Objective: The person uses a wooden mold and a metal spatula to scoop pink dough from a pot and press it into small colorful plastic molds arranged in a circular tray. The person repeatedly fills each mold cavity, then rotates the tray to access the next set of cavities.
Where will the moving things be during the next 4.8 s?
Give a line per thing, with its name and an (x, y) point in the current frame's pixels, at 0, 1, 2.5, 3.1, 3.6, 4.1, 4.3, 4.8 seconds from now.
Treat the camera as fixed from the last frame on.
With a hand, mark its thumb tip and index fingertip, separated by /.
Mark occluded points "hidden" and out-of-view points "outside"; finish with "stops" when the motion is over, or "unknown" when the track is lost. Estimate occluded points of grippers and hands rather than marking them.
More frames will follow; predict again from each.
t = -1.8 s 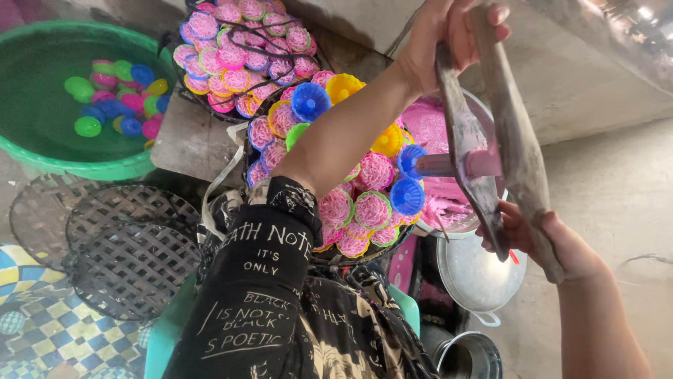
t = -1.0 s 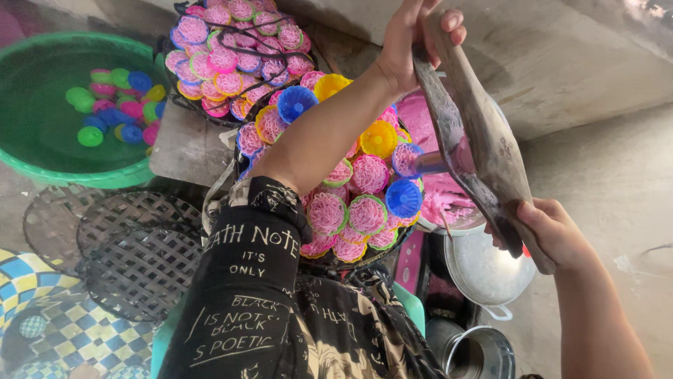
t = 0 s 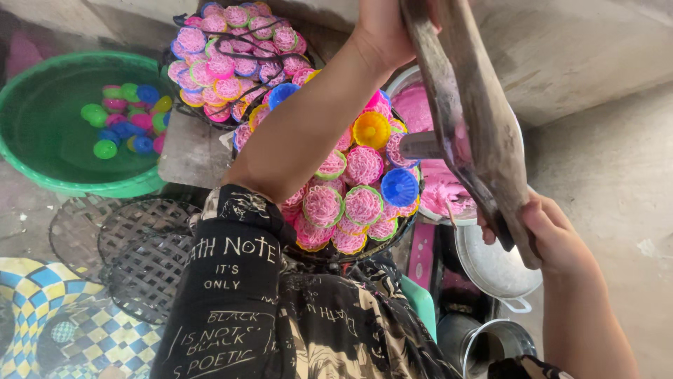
dark wooden press handle with metal barrel: (452, 142) (437, 164) (471, 167) (265, 217) (238, 213) (254, 212) (280, 205) (407, 225)
wooden plunger handle with white piston: (494, 132) (459, 158) (497, 170) (277, 206) (246, 203) (271, 202) (297, 200) (412, 244)
left hand: outside/(443, 1) outside/(422, 18) (399, 184)/(389, 133) (297, 215)/(270, 172) (246, 200)/(251, 176) (288, 221)/(267, 180) (315, 223)/(300, 188) (385, 232)/(382, 222)
right hand: (538, 205)/(488, 208) (494, 208)/(479, 223) (508, 237)/(472, 220) (395, 198)/(402, 193) (419, 190)/(423, 184) (424, 185)/(409, 167) (424, 185)/(421, 162) (401, 242)/(422, 219)

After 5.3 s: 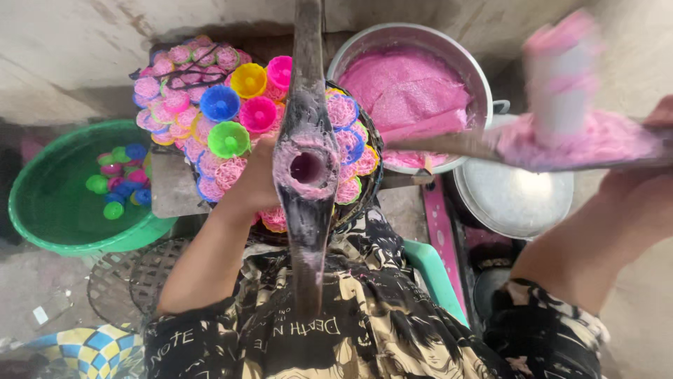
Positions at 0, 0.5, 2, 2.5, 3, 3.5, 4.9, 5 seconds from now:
dark wooden press handle with metal barrel: (306, 168) (239, 93) (240, 62) (252, 61) (251, 74) (350, 116) (422, 135) (425, 134)
wooden plunger handle with white piston: (563, 145) (392, 98) (381, 81) (385, 80) (391, 85) (395, 177) (397, 189) (399, 193)
metal spatula with wooden handle: hidden (422, 172) (405, 147) (431, 147) (425, 159) (507, 102) (537, 126) (521, 126)
left hand: (335, 185)/(334, 166) (299, 101)/(284, 85) (302, 85)/(281, 69) (311, 84)/(292, 63) (316, 91)/(300, 66) (374, 144)/(371, 127) (413, 146)/(407, 131) (416, 148)/(410, 133)
right hand: (594, 127)/(664, 76) (414, 173)/(419, 158) (413, 151)/(422, 152) (425, 151)/(419, 145) (430, 162)/(427, 158) (531, 123)/(514, 115) (547, 132)/(555, 110) (513, 137)/(523, 119)

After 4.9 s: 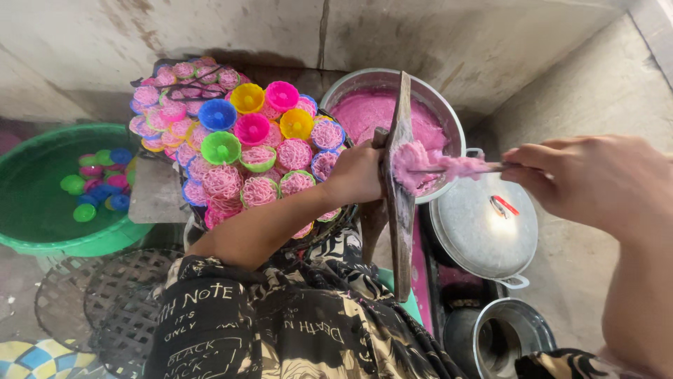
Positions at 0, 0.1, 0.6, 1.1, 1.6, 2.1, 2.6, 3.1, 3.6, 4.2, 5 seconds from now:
dark wooden press handle with metal barrel: (400, 168) (402, 168) (383, 130) (390, 143) (412, 131) (393, 116) (312, 68) (317, 161) (337, 172) (365, 173) (383, 152)
wooden plunger handle with white piston: (373, 216) (376, 220) (374, 191) (378, 194) (391, 185) (384, 190) (360, 163) (420, 167) (395, 156) (463, 148) (425, 128)
metal spatula with wooden handle: (494, 167) (481, 167) (521, 146) (466, 153) (459, 128) (460, 134) (422, 189) stops
left hand: (391, 178)/(387, 164) (393, 179)/(389, 165) (385, 154)/(381, 138) (383, 141)/(380, 133) (405, 138)/(402, 126) (397, 109)/(409, 113) (349, 111)/(355, 88) (331, 174)/(345, 137) (327, 182)/(320, 165) (331, 103)/(366, 24) (313, 12)/(339, 15)
right hand: (502, 172)/(509, 156) (475, 175)/(484, 161) (526, 164)/(540, 152) (473, 171)/(485, 163) (463, 149)/(470, 139) (468, 155)/(473, 146) (440, 169)/(442, 160) (443, 188)/(399, 146) (363, 215)/(411, 132) (479, 228)/(400, 207) (477, 191)/(435, 172)

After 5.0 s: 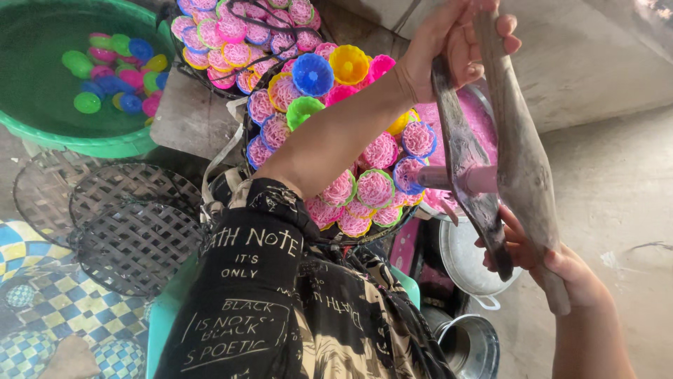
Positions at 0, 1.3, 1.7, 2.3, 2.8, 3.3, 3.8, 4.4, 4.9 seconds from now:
dark wooden press handle with metal barrel: (466, 177) (456, 129) (367, 114) (353, 94) (359, 92) (358, 96) (395, 69) (376, 73) (397, 72)
wooden plunger handle with white piston: (525, 174) (527, 129) (430, 93) (391, 72) (392, 80) (387, 86) (419, 54) (393, 60) (419, 62)
left hand: outside/(493, 11) outside outside outside outside outside outside outside outside
right hand: (553, 258)/(498, 209) (519, 230)/(456, 162) (486, 155)/(399, 161) (445, 121)/(414, 139) (436, 128)/(422, 148) (427, 132)/(413, 155) (469, 96)/(446, 128) (434, 100)/(426, 116) (454, 109)/(441, 132)

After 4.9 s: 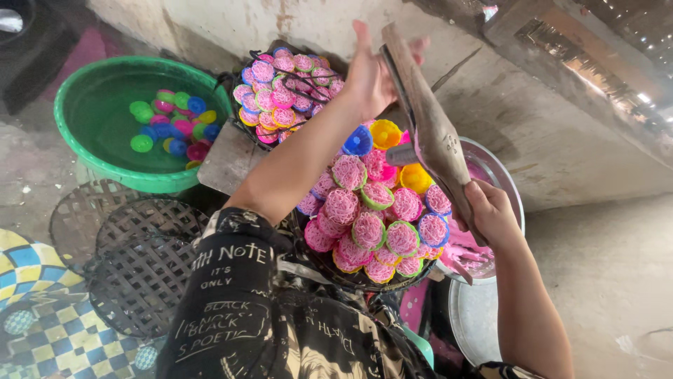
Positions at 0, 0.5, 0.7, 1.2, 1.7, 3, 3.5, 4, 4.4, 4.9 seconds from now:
dark wooden press handle with metal barrel: (421, 147) (429, 140) (435, 141) (372, 144) (200, 208) (214, 216) (425, 194) (479, 297) (440, 245) (364, 199)
wooden plunger handle with white piston: (440, 142) (447, 136) (455, 137) (391, 138) (180, 198) (194, 207) (453, 200) (543, 334) (595, 323) (453, 218)
left hand: (355, 28)/(418, 47) (402, 118)/(384, 131) (391, 161)/(384, 147) (377, 162)/(368, 127) (220, 187)/(218, 179) (241, 206)/(233, 199) (407, 197)/(410, 183) (443, 291)/(447, 288) (446, 247)/(462, 232) (395, 214)/(388, 186)
right hand: (469, 182)/(457, 201) (463, 180)/(447, 192) (468, 185)/(448, 195) (428, 193)/(400, 198) (384, 167)/(390, 162) (377, 221)/(374, 218) (461, 159)/(513, 118) (521, 328)/(596, 304) outside (457, 280)/(453, 274)

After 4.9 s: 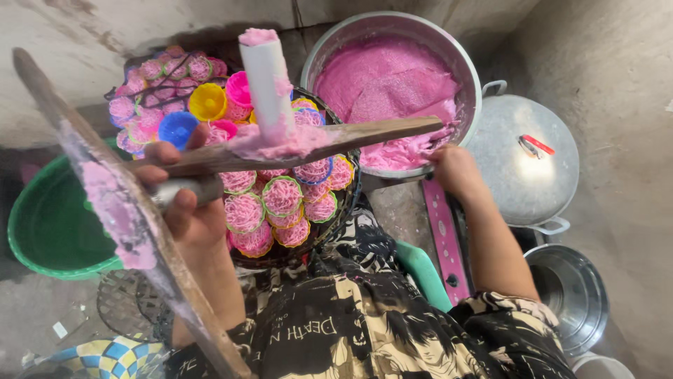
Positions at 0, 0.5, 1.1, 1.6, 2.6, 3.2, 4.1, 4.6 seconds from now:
dark wooden press handle with metal barrel: (118, 213) (93, 201) (117, 192) (120, 197) (369, 135) (380, 136) (390, 144) (412, 137)
wooden plunger handle with white piston: (279, 145) (259, 139) (275, 139) (283, 141) (346, 157) (362, 167) (371, 185) (393, 161)
metal spatula with wooden handle: (431, 158) (468, 127) (444, 114) (451, 120) (509, 130) (439, 222) (433, 228) (422, 168)
left hand: (190, 194)/(154, 174) (170, 181)/(134, 165) (190, 181)/(157, 164) (195, 185)/(161, 164) (372, 159)/(366, 134) (367, 151)/(368, 133) (375, 158)/(376, 139) (402, 146)/(397, 127)
right hand: (434, 162)/(429, 159) (484, 125)/(491, 130) (457, 121)/(463, 127) (470, 124)/(476, 130) (535, 135)/(514, 121) (446, 165)/(430, 153) (446, 172)/(434, 163) (454, 169)/(456, 158)

